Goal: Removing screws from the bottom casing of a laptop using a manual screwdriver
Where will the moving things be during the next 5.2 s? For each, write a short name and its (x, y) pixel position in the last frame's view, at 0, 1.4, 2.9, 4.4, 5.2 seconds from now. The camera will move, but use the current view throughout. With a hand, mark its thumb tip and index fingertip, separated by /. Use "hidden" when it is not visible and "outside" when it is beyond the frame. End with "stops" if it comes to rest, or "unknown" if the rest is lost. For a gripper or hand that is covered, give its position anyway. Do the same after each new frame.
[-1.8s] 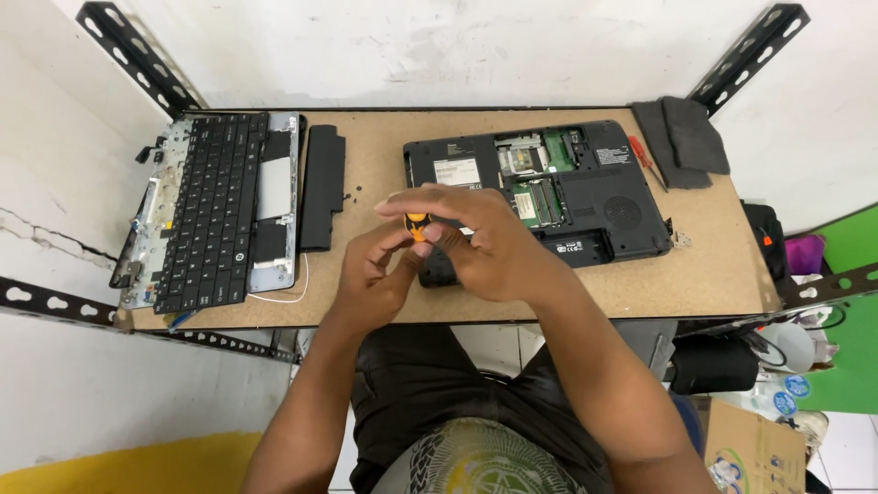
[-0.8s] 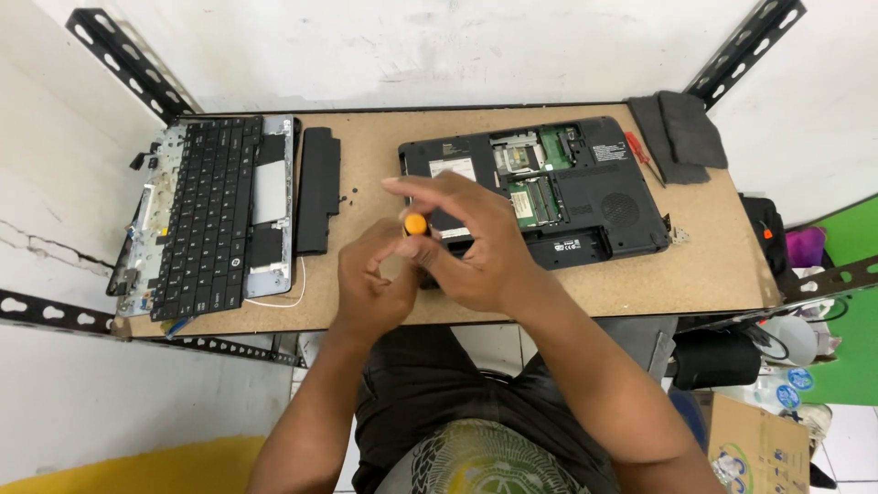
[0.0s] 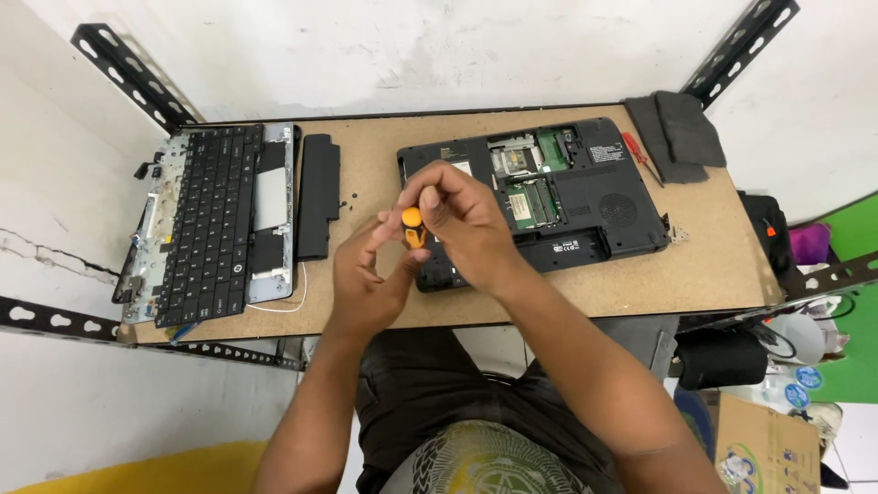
left hand: (429, 244)/(418, 222) (424, 242)/(426, 239) (422, 235)/(401, 245) (425, 237)/(404, 238) (420, 249)/(420, 246)
right hand: (417, 193)/(397, 204) (403, 227)/(385, 204) (386, 236)/(381, 205) (397, 219)/(382, 200) (390, 232)/(383, 200)

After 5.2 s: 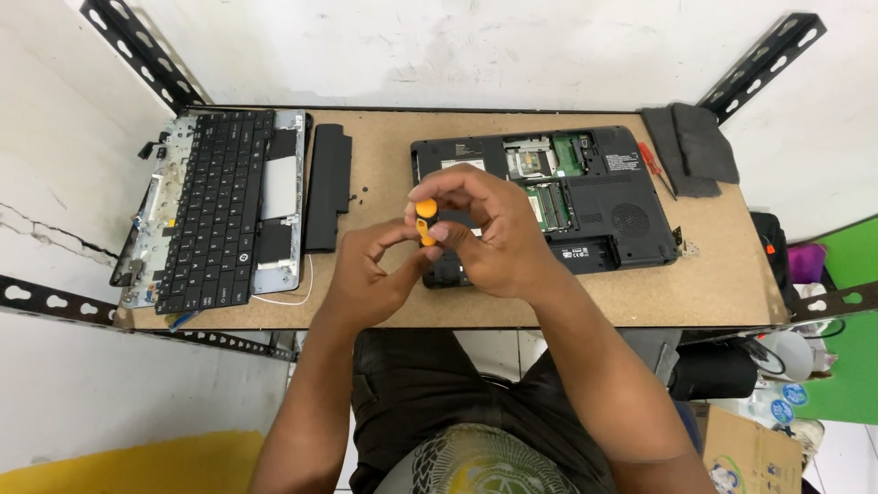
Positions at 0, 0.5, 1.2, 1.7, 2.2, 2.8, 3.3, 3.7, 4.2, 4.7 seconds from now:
orange and black screwdriver: (427, 226) (426, 221) (429, 224) (423, 227) (431, 220) (426, 225) (430, 224) (420, 224) (440, 220) (443, 234)
left hand: (439, 248)/(440, 245) (437, 238)/(423, 242) (427, 242)/(441, 243) (434, 243)/(435, 247) (430, 235)/(433, 243) (437, 238)/(427, 240) (441, 283)/(445, 231) (445, 287)/(434, 253) (437, 290)/(426, 269) (451, 314)/(458, 269)
right hand: (416, 230)/(409, 197) (412, 238)/(415, 201) (430, 243)/(418, 194) (416, 237)/(404, 200) (416, 237)/(407, 205) (429, 230)/(404, 198) (420, 224)/(412, 186) (421, 214)/(404, 193) (457, 226)/(463, 217) (456, 228)/(449, 213)

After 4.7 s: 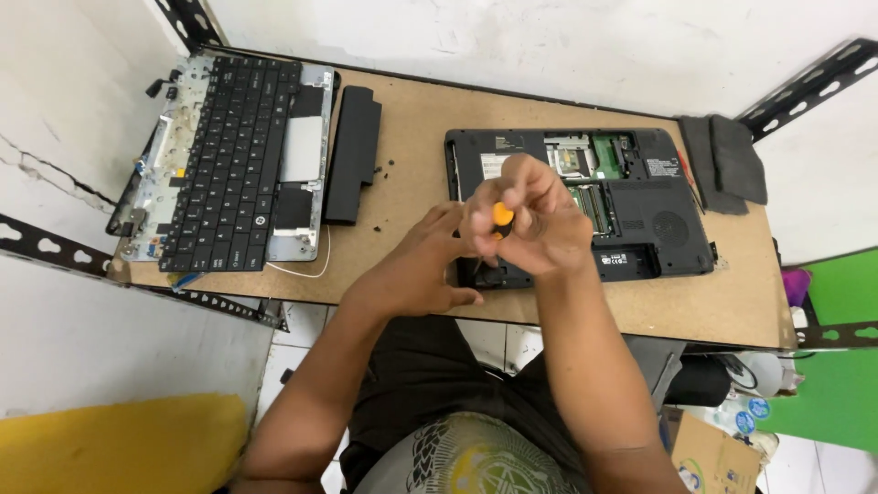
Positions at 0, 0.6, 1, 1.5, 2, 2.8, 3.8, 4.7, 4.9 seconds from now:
orange and black screwdriver: (501, 222) (522, 220) (519, 207) (528, 217) (518, 209) (529, 212) (519, 209) (624, 189) (643, 208)
left hand: (479, 304)/(490, 258) (489, 290)/(473, 271) (484, 290)/(471, 267) (480, 289)/(473, 254) (479, 288)/(472, 263) (463, 277)/(477, 267) (479, 259)/(483, 253) (498, 206)/(446, 152) (501, 155)/(451, 124)
right hand: (517, 218)/(509, 201) (521, 235)/(482, 230) (530, 203)/(490, 246) (567, 204)/(504, 218) (567, 186)/(506, 200) (559, 136)/(511, 216) (494, 234)/(517, 220) (610, 213)/(611, 190) (633, 226)/(628, 209)

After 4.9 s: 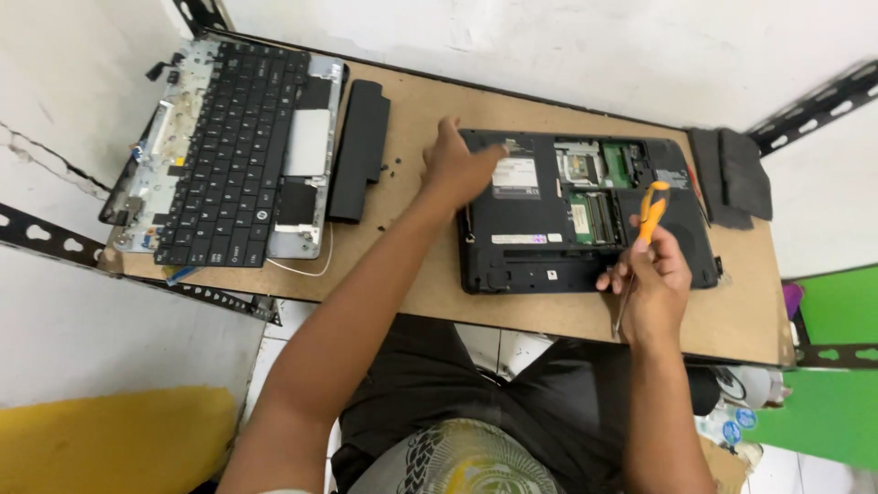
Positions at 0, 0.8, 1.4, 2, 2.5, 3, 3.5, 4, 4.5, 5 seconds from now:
orange and black screwdriver: (649, 221) (654, 226) (683, 225) (690, 230) (684, 229) (686, 238) (682, 236) (682, 228) (562, 199) (522, 217)
black laptop base: (584, 211) (602, 193) (599, 197) (607, 197) (602, 201) (592, 211) (587, 214) (583, 222) (592, 232) (592, 232)
left hand: (507, 161)/(457, 126) (505, 83)/(484, 87) (500, 90)/(483, 93) (501, 91)/(483, 98) (498, 99)/(477, 103) (464, 127)/(439, 126) (461, 127)/(441, 127) (463, 142)/(447, 137) (483, 141)/(461, 135) (469, 196)/(464, 192)
right hand: (638, 238)/(633, 221) (640, 246)/(635, 229) (669, 244)/(649, 249) (676, 247)/(650, 253) (673, 246)/(651, 250) (671, 256)/(650, 260) (667, 252)/(646, 257) (658, 245)/(639, 246) (523, 225)/(515, 223) (493, 238)/(484, 239)

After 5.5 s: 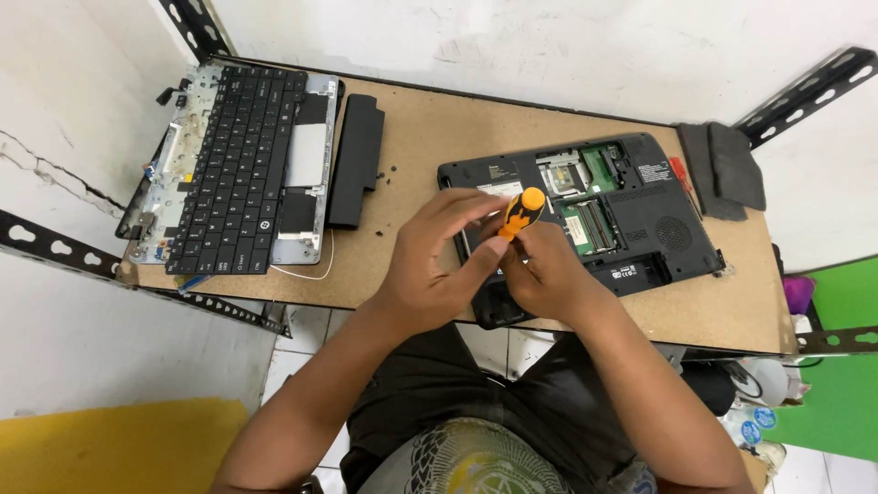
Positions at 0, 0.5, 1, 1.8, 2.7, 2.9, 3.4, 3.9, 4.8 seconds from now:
orange and black screwdriver: (520, 217) (526, 208) (524, 210) (507, 201) (512, 223) (507, 225) (495, 216) (490, 221) (487, 209)
left hand: (508, 237)/(509, 196) (539, 217)/(528, 175) (537, 220)/(529, 182) (511, 221)/(508, 201) (510, 247)/(517, 234) (507, 246)/(515, 229) (487, 240)/(509, 237) (501, 226)/(496, 259) (500, 225)/(481, 236)
right hand: (488, 233)/(481, 250) (498, 237)/(486, 256) (492, 251)/(482, 258) (509, 261)/(486, 230) (530, 229)/(478, 200) (521, 233)/(478, 202) (489, 227)/(469, 189) (472, 216)/(473, 192) (476, 222)/(468, 198)

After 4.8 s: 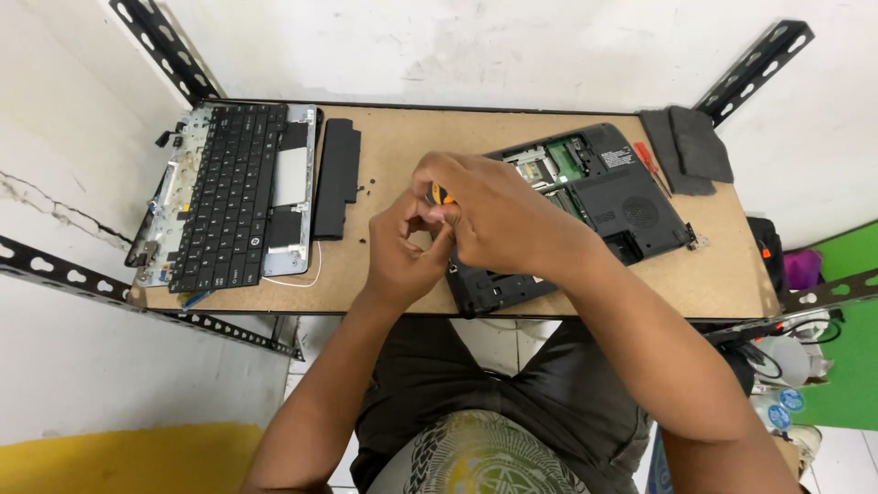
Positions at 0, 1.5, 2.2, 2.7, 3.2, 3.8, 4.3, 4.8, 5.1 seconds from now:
orange and black screwdriver: (439, 199) (455, 209) (461, 198) (460, 203) (463, 209) (467, 203) (464, 202) (470, 200) (462, 201)
left hand: (457, 215)/(440, 226) (463, 226)/(474, 219) (471, 214)/(453, 205) (472, 227)/(457, 218) (470, 224)/(460, 214) (466, 234)/(476, 221) (465, 235)/(473, 221) (463, 240)/(466, 224) (459, 231)/(466, 230)
right hand: (425, 209)/(417, 189) (455, 210)/(430, 192) (452, 208)/(445, 174) (448, 212)/(436, 187) (448, 223)/(440, 192) (456, 207)/(446, 149) (459, 205)/(449, 139) (448, 215)/(445, 142) (445, 216)/(430, 151)

